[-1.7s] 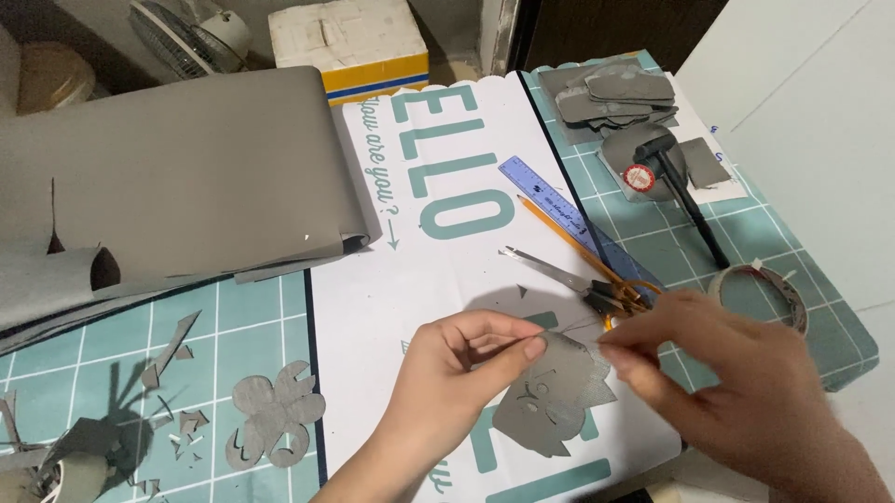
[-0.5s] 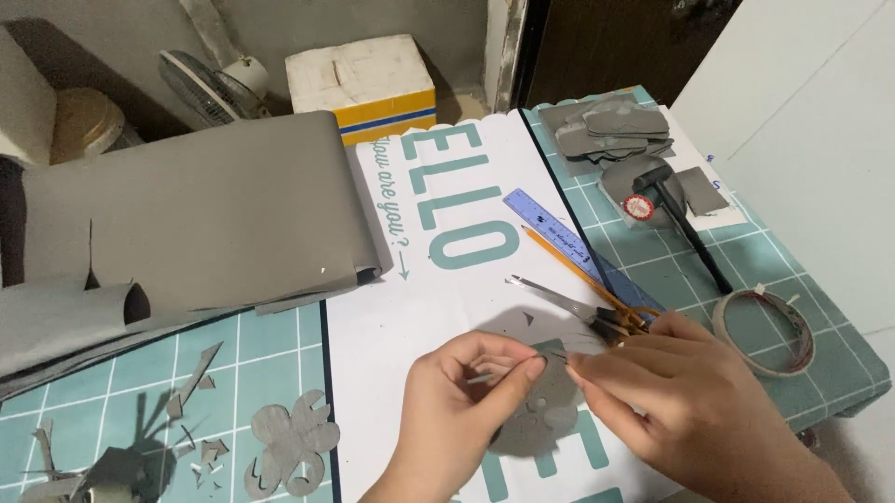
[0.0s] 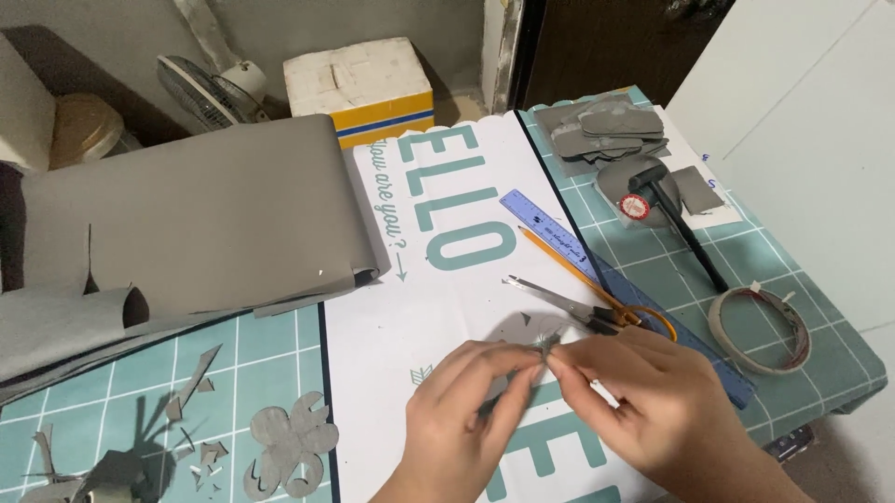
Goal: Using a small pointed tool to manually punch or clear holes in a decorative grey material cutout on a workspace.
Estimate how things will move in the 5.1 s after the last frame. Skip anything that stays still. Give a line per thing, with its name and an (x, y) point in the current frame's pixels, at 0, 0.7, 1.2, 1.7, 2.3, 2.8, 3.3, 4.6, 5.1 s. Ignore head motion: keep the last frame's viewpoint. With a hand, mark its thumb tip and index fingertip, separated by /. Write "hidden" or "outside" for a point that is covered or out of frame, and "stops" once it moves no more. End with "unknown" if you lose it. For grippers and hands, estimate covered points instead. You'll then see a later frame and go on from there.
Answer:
grey spiky-edged leather cutout: (531, 363) (521, 373) (478, 437) (472, 437) (473, 440) (483, 425) (514, 428) (529, 406) (524, 407)
sewing needle with dark thread: (547, 354) (585, 357) (540, 375) (518, 371) (522, 374) (535, 367) (545, 370) (800, 342) (576, 371)
left hand: (535, 370)/(533, 361) (496, 339)/(500, 330) (502, 351)/(521, 364) (497, 357)/(510, 372) (506, 360)/(512, 382) (510, 355)/(531, 348) (534, 392)/(538, 363) (529, 361)/(516, 324) (523, 357)/(523, 345)
right hand: (569, 366)/(564, 362) (603, 370)/(594, 367) (566, 389)/(562, 383) (556, 391)/(548, 386) (559, 394)/(552, 388) (561, 385)/(550, 384) (567, 382)/(562, 383) (843, 332)/(814, 332) (596, 377)/(588, 364)

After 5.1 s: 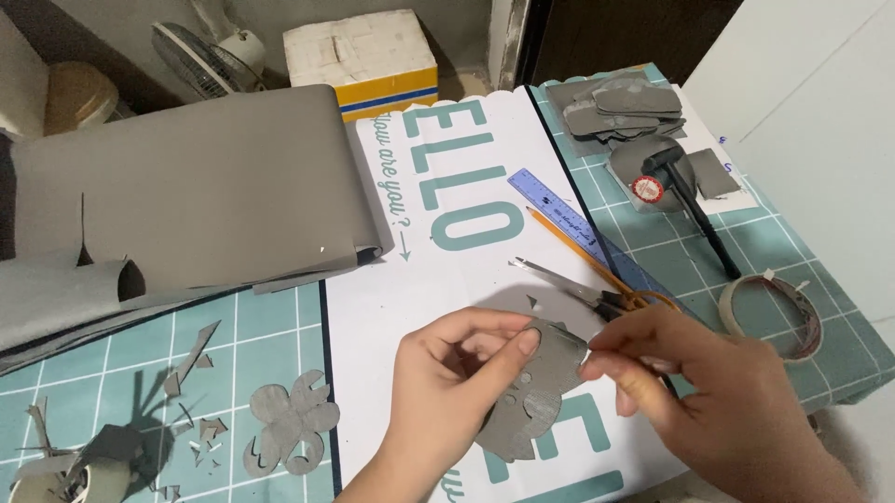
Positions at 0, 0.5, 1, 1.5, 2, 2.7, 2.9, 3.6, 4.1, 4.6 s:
grey spiky-edged leather cutout: (533, 391) (534, 400) (539, 381) (531, 396) (535, 397) (541, 400) (541, 400) (545, 375) (537, 357) (575, 372)
sewing needle with dark thread: (586, 356) (569, 340) (561, 344) (554, 336) (560, 341) (567, 348) (567, 348) (565, 346) (564, 350) (599, 305)
left hand: (533, 341)/(533, 328) (534, 342)/(536, 332) (535, 349)/(532, 342) (532, 345)/(532, 334) (526, 339)/(528, 329) (540, 350)/(540, 338) (541, 350)/(541, 338) (542, 369)/(545, 354) (527, 364)/(536, 351) (546, 362)/(558, 370)
right hand: (606, 363)/(599, 349) (596, 364)/(594, 356) (589, 365)/(583, 367) (579, 347)/(575, 357) (610, 353)/(584, 328) (599, 378)/(594, 379) (599, 376)/(597, 377) (590, 365)/(586, 378) (569, 358)/(587, 345) (608, 305)/(605, 306)

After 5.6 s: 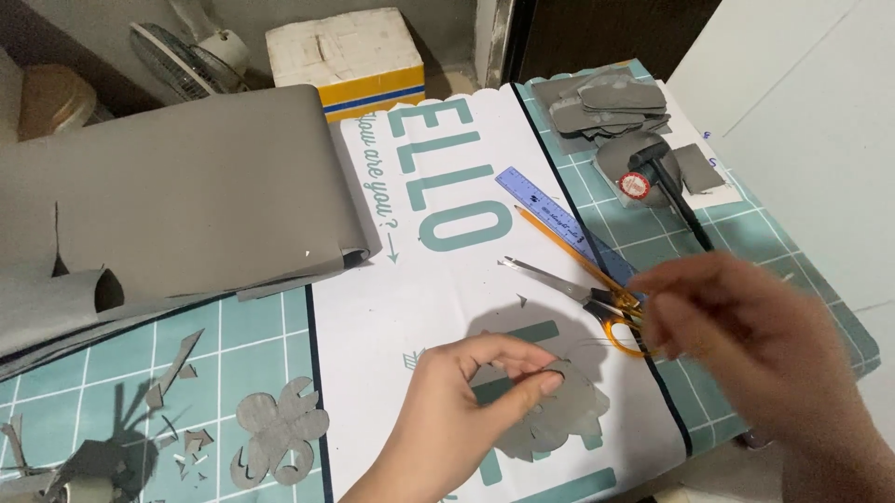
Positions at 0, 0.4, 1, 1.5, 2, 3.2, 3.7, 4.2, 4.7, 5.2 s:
grey spiky-edged leather cutout: (557, 411) (548, 409) (546, 412) (546, 355) (529, 343) (524, 332) (519, 329) (519, 339) (492, 346) (488, 348)
sewing needle with dark thread: (633, 298) (584, 362) (571, 362) (558, 352) (553, 351) (543, 350) (541, 346) (538, 344) (581, 362) (565, 376)
left hand: (556, 381)/(557, 367) (550, 372)/(545, 358) (553, 377)/(547, 364) (549, 374)/(548, 361) (529, 355)/(521, 349) (516, 365)/(527, 358) (496, 364)/(520, 345) (497, 356)/(515, 340) (505, 387)/(520, 380) (500, 386)/(523, 386)
right hand: (672, 299)/(647, 286) (608, 376)/(612, 379) (593, 379)/(607, 391) (580, 370)/(577, 379) (582, 371)/(557, 341) (569, 357)/(553, 352) (573, 368)/(559, 362) (569, 359)/(565, 363) (632, 367)/(606, 354) (616, 361)/(589, 364)

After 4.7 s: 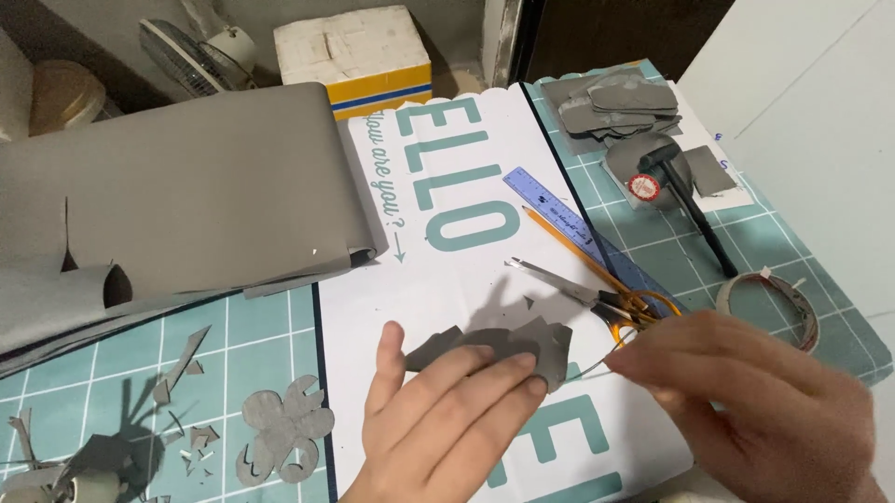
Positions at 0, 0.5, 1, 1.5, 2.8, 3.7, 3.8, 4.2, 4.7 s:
grey spiky-edged leather cutout: (503, 349) (499, 351) (544, 356) (543, 431) (505, 411) (517, 419) stops
sewing needle with dark thread: (593, 367) (577, 381) (576, 359) (572, 366) (527, 348) (533, 359) (531, 360) (529, 355) (538, 357)
left hand: (516, 391)/(532, 385) (510, 390)/(534, 391) (531, 362)/(536, 362) (553, 384)/(553, 381) (518, 356)/(523, 363) (531, 368)/(531, 375) (530, 368)/(530, 375) (522, 360)/(525, 367) (533, 361)/(533, 367)
right hand: (645, 373)/(618, 359) (630, 367)/(601, 369) (641, 349)/(598, 357) (607, 348)/(588, 352) (537, 355)/(534, 351) (556, 361)/(539, 363) (556, 361)/(540, 363) (550, 363)/(535, 356) (561, 362)/(547, 359)

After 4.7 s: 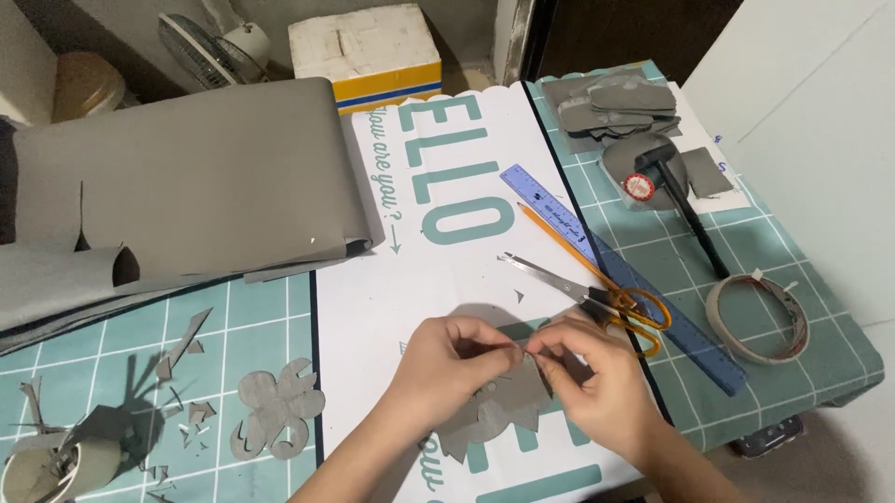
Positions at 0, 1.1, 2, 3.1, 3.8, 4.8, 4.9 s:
grey spiky-edged leather cutout: (501, 405) (508, 412) (523, 393) (531, 410) (530, 415) (496, 345) (495, 345)
sewing needle with dark thread: (524, 349) (533, 364) (537, 348) (578, 347) (551, 365) hidden hidden
left hand: (518, 352)/(517, 358) (522, 362)/(530, 365) (533, 352)/(534, 350) (542, 377)/(546, 375) (544, 372)/(547, 367) (523, 334)/(507, 335) (522, 337)/(509, 335)
right hand: (546, 354)/(533, 351) (554, 348)/(549, 365) (554, 345)/(554, 338) (587, 344)/(597, 354) (572, 363)/(567, 385) (790, 359)/(803, 369) (787, 342)/(812, 370)

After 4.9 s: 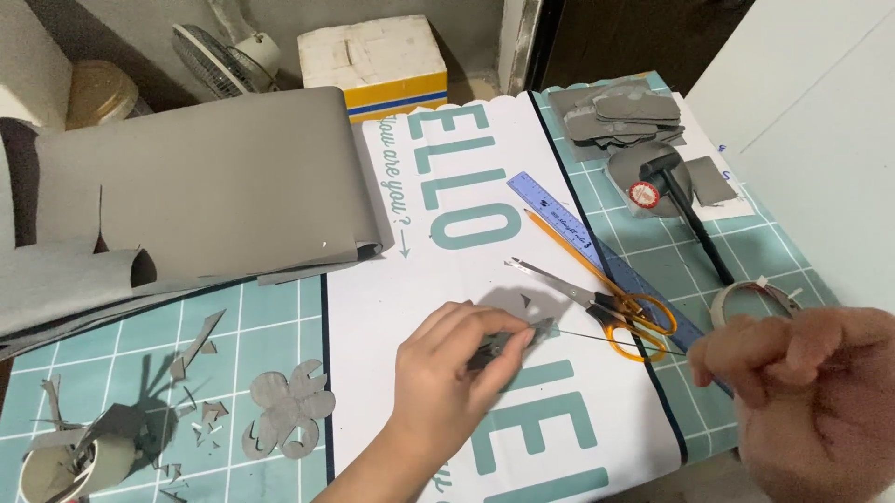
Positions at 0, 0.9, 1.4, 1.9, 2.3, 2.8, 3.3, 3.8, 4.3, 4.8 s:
grey spiky-edged leather cutout: (503, 344) (529, 394) (531, 390) (521, 351) (510, 340) (531, 330) (533, 335) (534, 340) (555, 400) (555, 415)
sewing needle with dark thread: hidden (560, 348) (556, 342) (549, 340) (546, 337) (539, 330) (546, 339) (545, 333) (594, 245) (646, 210)
left hand: (530, 336)/(517, 334) (533, 347)/(534, 342) (534, 349)/(535, 344) (526, 345)/(521, 349) (519, 332)/(512, 331) (529, 334)/(522, 333) (525, 332)/(528, 341) (528, 331)/(524, 339) (551, 366)/(555, 354) (556, 380)/(561, 370)
right hand: (790, 341)/(815, 368) (590, 360)/(585, 360) (585, 354)/(578, 353) (568, 357)/(558, 356) (551, 354)/(554, 335) (554, 342)/(555, 339) (557, 327)/(559, 331) (551, 326)/(563, 324) (604, 256)/(606, 267) (655, 215)/(651, 228)

